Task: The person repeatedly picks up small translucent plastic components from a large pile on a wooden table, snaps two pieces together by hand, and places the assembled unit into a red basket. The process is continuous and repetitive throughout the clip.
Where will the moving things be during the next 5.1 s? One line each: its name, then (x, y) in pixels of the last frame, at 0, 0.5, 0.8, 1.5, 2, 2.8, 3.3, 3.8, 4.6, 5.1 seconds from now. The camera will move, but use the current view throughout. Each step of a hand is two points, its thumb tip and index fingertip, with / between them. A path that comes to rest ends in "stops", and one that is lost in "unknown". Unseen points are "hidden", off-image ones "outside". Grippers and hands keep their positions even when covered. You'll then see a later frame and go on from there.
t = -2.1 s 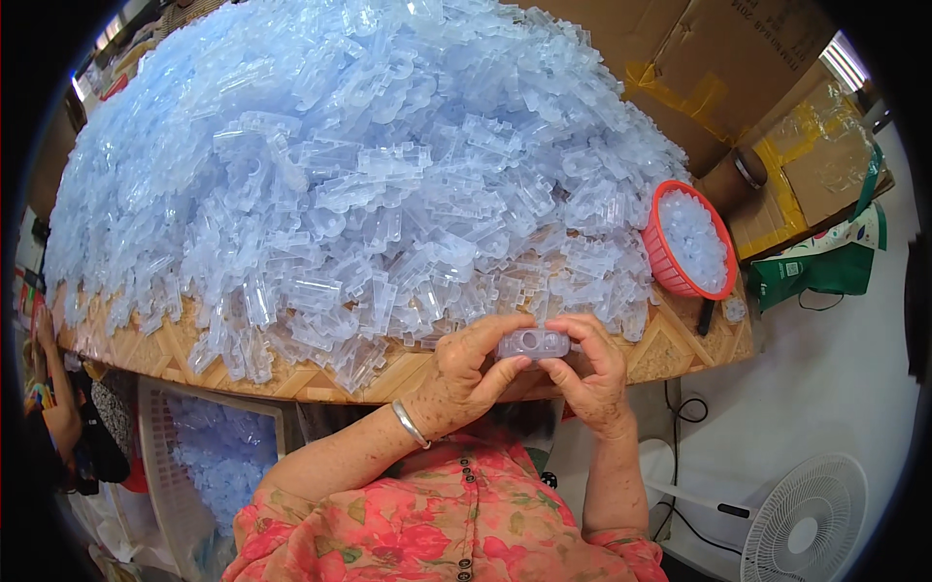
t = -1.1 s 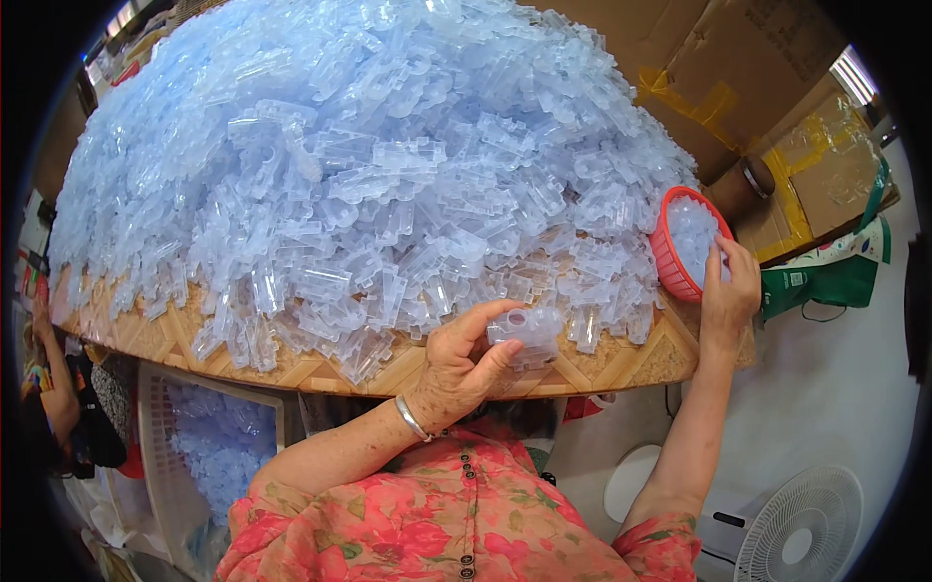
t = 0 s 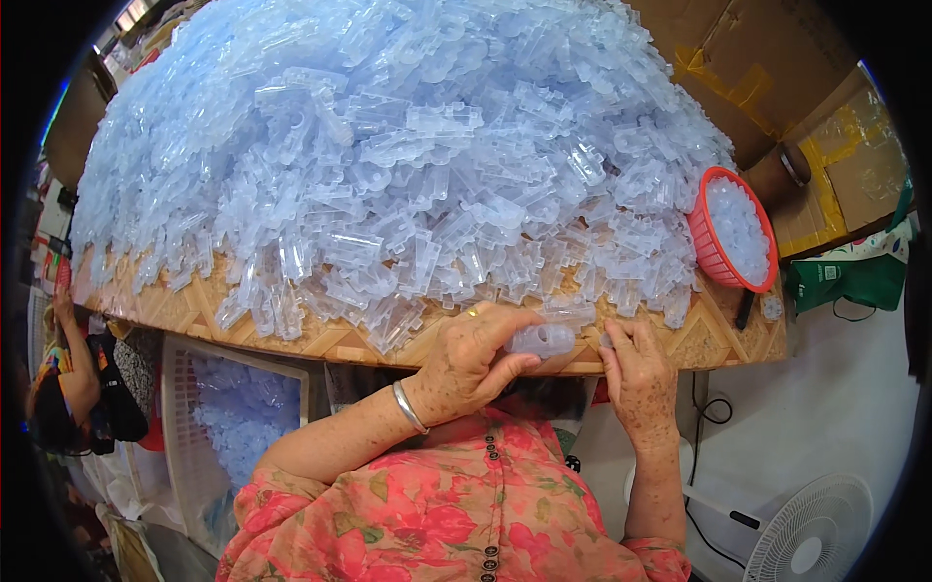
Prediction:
translucent plastic casing with round hole: (540, 340) (536, 346) (536, 343) (540, 341) (535, 341) (560, 348) (523, 374) hidden hidden hidden
translucent plastic shell piece: hidden hidden hidden hidden hidden hidden (576, 311) (581, 314) (586, 332) (557, 340)
left hand: (532, 357)/(540, 316) (519, 368)/(527, 327) (515, 360)/(528, 326) (525, 359)/(532, 321) (534, 354)/(534, 323) (542, 339)/(556, 326) (500, 387)/(529, 352) (230, 445)/(215, 432) (564, 330)/(580, 295) (535, 334)/(556, 324)
right hand: (609, 350)/(613, 320) (533, 364)/(541, 335) (532, 355)/(538, 329) (541, 355)/(541, 323) (561, 344)/(574, 335) (552, 331)/(564, 331) (568, 345)/(596, 292) (580, 338)/(602, 300) (616, 313)/(594, 322) (605, 308)/(601, 300)

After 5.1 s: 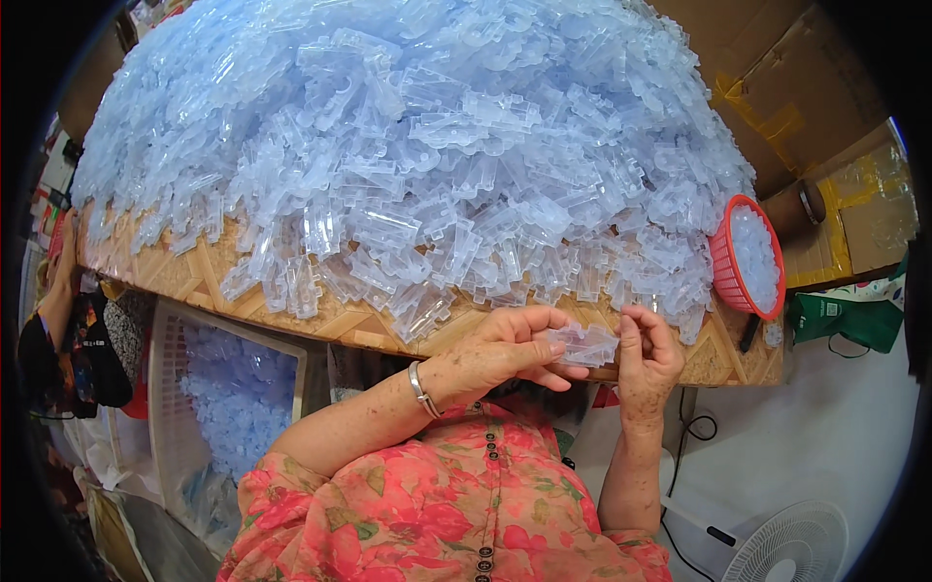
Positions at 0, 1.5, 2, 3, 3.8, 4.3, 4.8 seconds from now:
translucent plastic shell piece: (580, 345) (607, 287) hidden hidden hidden hidden hidden
translucent plastic shell piece: hidden hidden hidden (605, 293) (578, 294) (585, 311) (560, 296)
left hand: (563, 338)/(581, 329) (576, 358)/(591, 337) (576, 369)/(592, 355) (575, 350)/(589, 306) (560, 307)/(581, 304) (560, 311)/(586, 306) (532, 291)/(557, 273)
right hand: (627, 318)/(623, 310) (614, 314)/(625, 295) (641, 285)/(657, 255) (627, 276)/(621, 276) (577, 324)/(580, 313) (603, 312)/(606, 287) (570, 325)/(592, 284)

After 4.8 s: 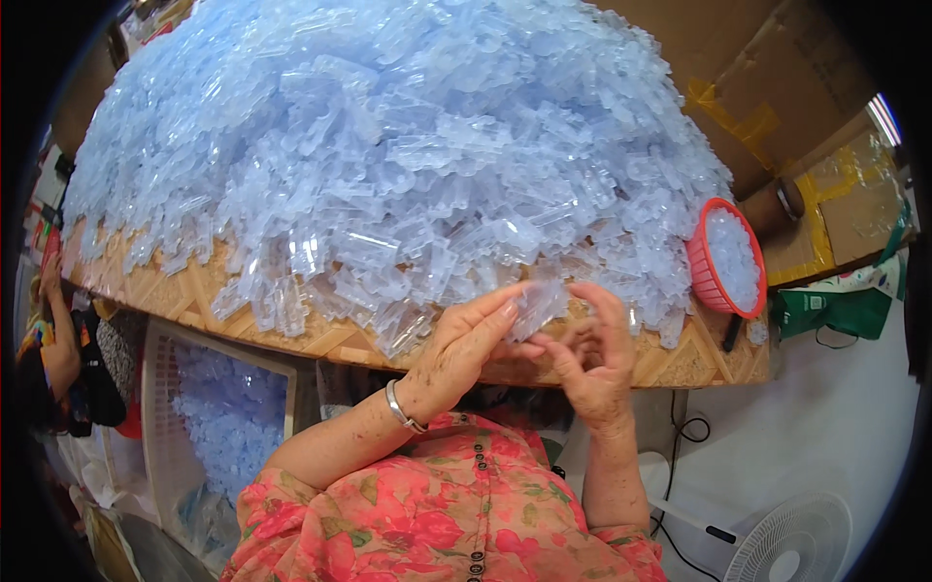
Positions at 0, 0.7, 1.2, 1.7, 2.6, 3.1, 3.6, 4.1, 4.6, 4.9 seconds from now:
clear plastic casing half: hidden hidden hidden (586, 312) (527, 293) (509, 276) (511, 277) (530, 294) (544, 311) (550, 318)
clear plastic casing half: hidden hidden hidden hidden hidden hidden (553, 312) (578, 322) (604, 318) (607, 325)
left hand: (510, 303)/(534, 285) (557, 335)/(570, 316) (546, 332)/(560, 314) (547, 304)/(561, 286) (479, 269)/(531, 267) (473, 266)/(514, 240) (479, 276)/(508, 236) (506, 294)/(535, 259) (525, 303)/(550, 276) (533, 311)/(555, 284)
right hand: (549, 335)/(568, 294) (670, 240)/(684, 216) (610, 220)/(616, 199) (611, 336)/(608, 315) (655, 278)/(682, 251) (654, 270)/(680, 246) (540, 335)/(558, 306) (581, 349)/(590, 325) (607, 351)/(627, 320) (604, 356)/(623, 333)

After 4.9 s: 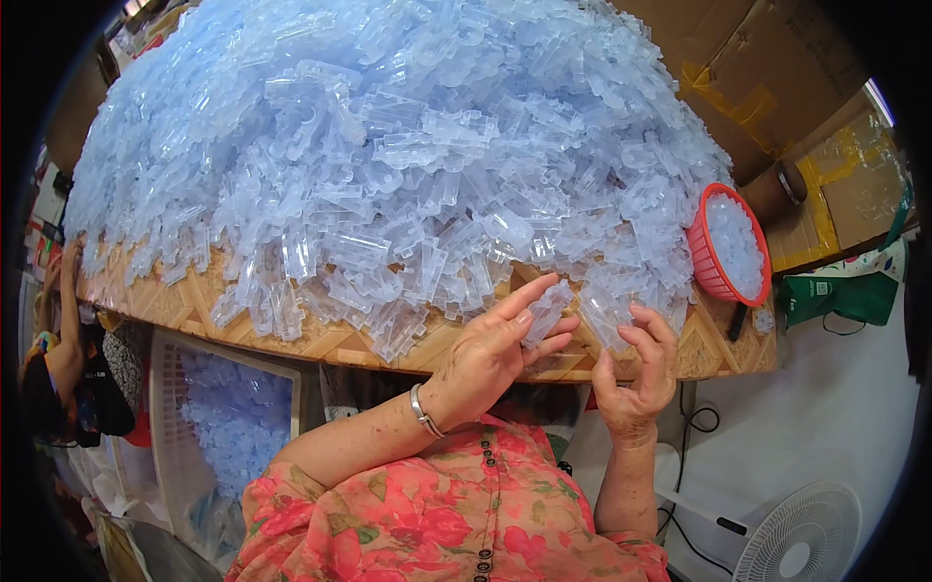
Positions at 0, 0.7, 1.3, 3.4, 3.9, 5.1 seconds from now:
clear plastic casing half: (546, 313) (555, 315) (551, 318) (565, 324) stops
clear plastic casing half: (606, 319) (576, 308) (558, 316) (570, 325) stops
left hand: (528, 307)/(552, 278) (531, 315)/(562, 280) (535, 319)/(556, 273) (541, 327)/(568, 290) (543, 334)/(560, 286) (541, 336)/(562, 284)
right hand: (604, 350)/(622, 326) (551, 348)/(594, 298) (536, 354)/(575, 301) (534, 357)/(590, 282) (533, 357)/(589, 278) (528, 350)/(585, 282)

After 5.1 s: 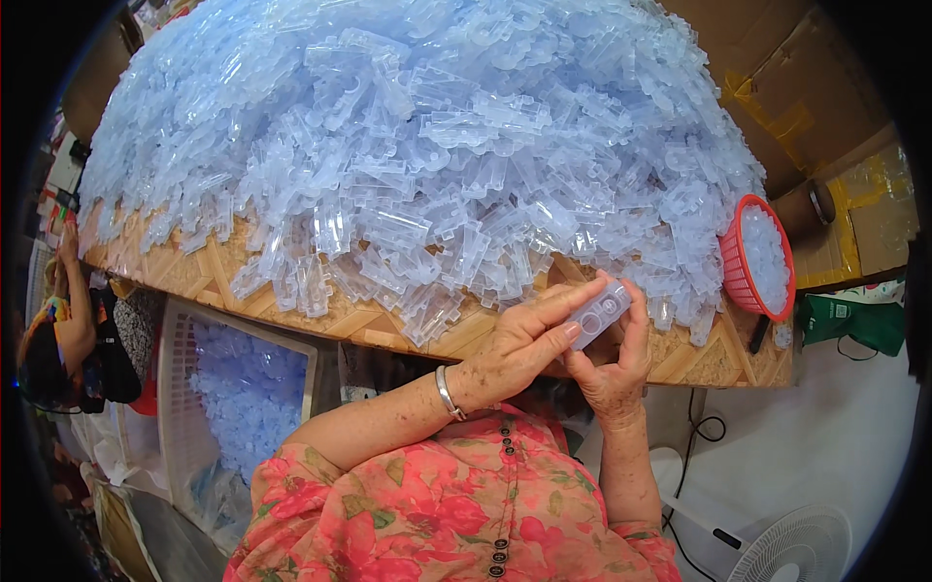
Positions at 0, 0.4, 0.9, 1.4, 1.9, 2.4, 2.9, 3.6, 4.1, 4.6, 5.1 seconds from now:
clear plastic casing half: (597, 314) (596, 309) (591, 332) (593, 320) (589, 315) (592, 313) (593, 313) (593, 319) (601, 316) (602, 332) (603, 353)
clear plastic casing half: (600, 317) (599, 312) (592, 334) (596, 322) (592, 317) (595, 315) (596, 315) (595, 320) (603, 317) (603, 334) (605, 354)
small translucent plastic insert: hidden hidden hidden (775, 283) (716, 304) (616, 332) (620, 340) hidden hidden hidden hidden
left hand: (576, 331)/(600, 280) (584, 343)/(601, 286) (571, 344)/(590, 310) (575, 334)/(592, 299) (572, 336)/(588, 292) (573, 334)/(585, 289) (573, 335)/(585, 290) (574, 337)/(589, 294) (578, 339)/(594, 288) (596, 343)/(597, 301) (606, 335)/(611, 336)
right hand: (560, 344)/(621, 280) (565, 335)/(624, 280) (584, 346)/(602, 315) (766, 281)/(775, 278) (695, 305)/(699, 291) (615, 342)/(618, 322) (618, 349)/(623, 327) (592, 330)/(601, 307) (599, 327)/(617, 295) (613, 325)/(618, 321) (613, 326)/(607, 344)

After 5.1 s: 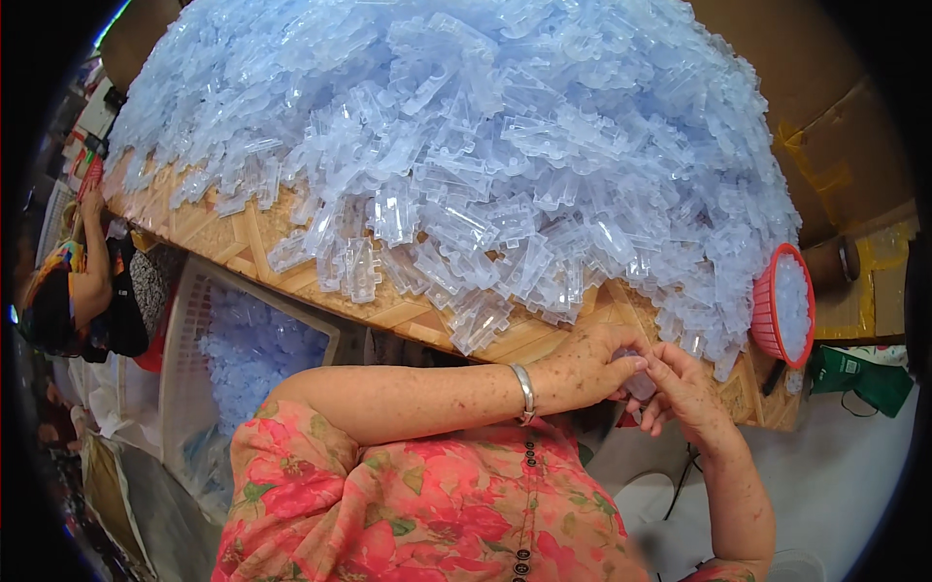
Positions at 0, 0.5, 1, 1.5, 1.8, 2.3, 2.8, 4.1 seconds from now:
translucent plastic shell piece: (478, 323) (478, 323) (478, 323) (489, 324) (516, 329) (542, 346) (643, 341) (645, 345)
translucent plastic shell piece: hidden hidden hidden hidden hidden hidden (529, 258) (544, 314)
left hand: (641, 361)/(645, 362) (636, 371)/(643, 351) (352, 434)/(335, 399) (461, 371)/(478, 338) (499, 371)/(520, 344) (497, 345)/(511, 315) (508, 306)/(534, 266) (508, 301)/(540, 294)
right hand: (649, 353)/(638, 369) (648, 347)/(640, 362) (651, 350)/(632, 358) (646, 358)/(633, 359) (566, 392)/(584, 361) (557, 370)/(566, 360) (653, 363)/(663, 357) (533, 357)/(552, 326)

